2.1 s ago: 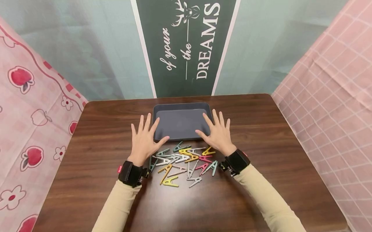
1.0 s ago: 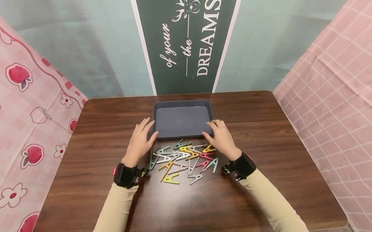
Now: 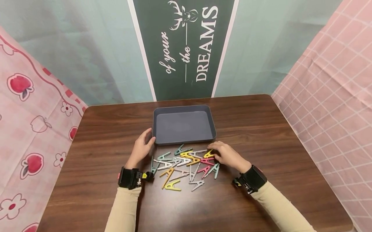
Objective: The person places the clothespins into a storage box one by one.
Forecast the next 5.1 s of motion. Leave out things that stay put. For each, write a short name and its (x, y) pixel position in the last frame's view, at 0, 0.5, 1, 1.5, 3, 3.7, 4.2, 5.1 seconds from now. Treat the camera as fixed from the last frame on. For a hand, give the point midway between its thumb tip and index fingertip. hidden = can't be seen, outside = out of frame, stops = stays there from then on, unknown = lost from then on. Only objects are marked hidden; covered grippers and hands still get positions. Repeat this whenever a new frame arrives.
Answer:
yellow clothespin: (209, 155) (208, 156) (208, 155) (208, 152) (204, 133) (202, 134) (202, 136) (203, 138)
right hand: (215, 152) (216, 155) (216, 155) (216, 153) (211, 135) stops

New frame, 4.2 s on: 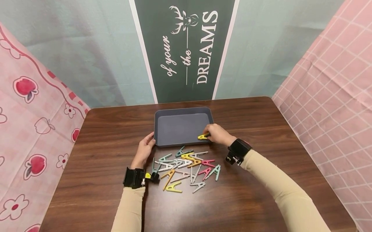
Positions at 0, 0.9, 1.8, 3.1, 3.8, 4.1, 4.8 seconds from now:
right hand: (210, 137) (209, 139) (214, 139) (220, 163) (222, 174) (224, 175) (223, 179)

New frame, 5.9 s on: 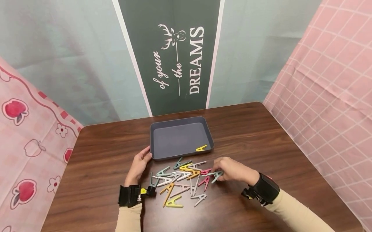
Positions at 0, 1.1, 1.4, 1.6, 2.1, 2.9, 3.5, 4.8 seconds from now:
mint green clothespin: (216, 175) (207, 157) (206, 153) (206, 153) (203, 147) (200, 139) (200, 139) (199, 142)
right hand: (220, 179) (211, 161) (211, 157) (210, 156) (208, 149) (205, 141) stops

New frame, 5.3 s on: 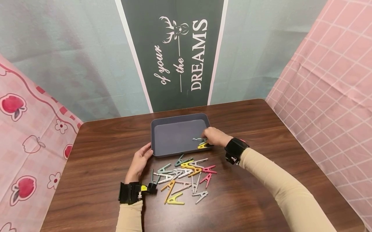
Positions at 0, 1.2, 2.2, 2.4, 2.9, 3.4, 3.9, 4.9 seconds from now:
red clothespin: (208, 169) (208, 169) (208, 169) (208, 169) (209, 170) (208, 169) (209, 166) (202, 154)
right hand: (209, 141) (212, 147) (215, 165) (216, 168) (215, 172) (215, 172) (216, 168) (208, 155)

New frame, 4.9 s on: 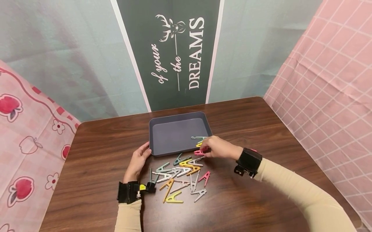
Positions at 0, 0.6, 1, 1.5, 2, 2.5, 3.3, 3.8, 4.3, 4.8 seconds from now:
red clothespin: (200, 153) (200, 141) (198, 137) (198, 133) stops
right hand: (206, 154) (205, 143) (203, 139) (203, 135) (204, 134) (205, 134) (206, 135) (205, 134) (204, 135) (202, 141)

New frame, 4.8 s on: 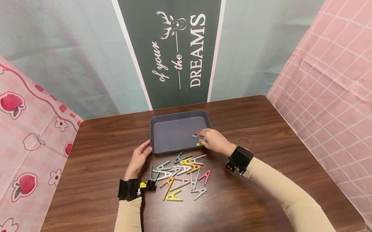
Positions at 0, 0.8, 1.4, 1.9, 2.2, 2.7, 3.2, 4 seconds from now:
red clothespin: (206, 176) (206, 176) (206, 176) (205, 177) (206, 177) (207, 175) (208, 170) (209, 157)
right hand: (203, 140) (207, 159) (209, 174) (209, 180) (209, 180) (210, 178) (210, 173) (212, 162)

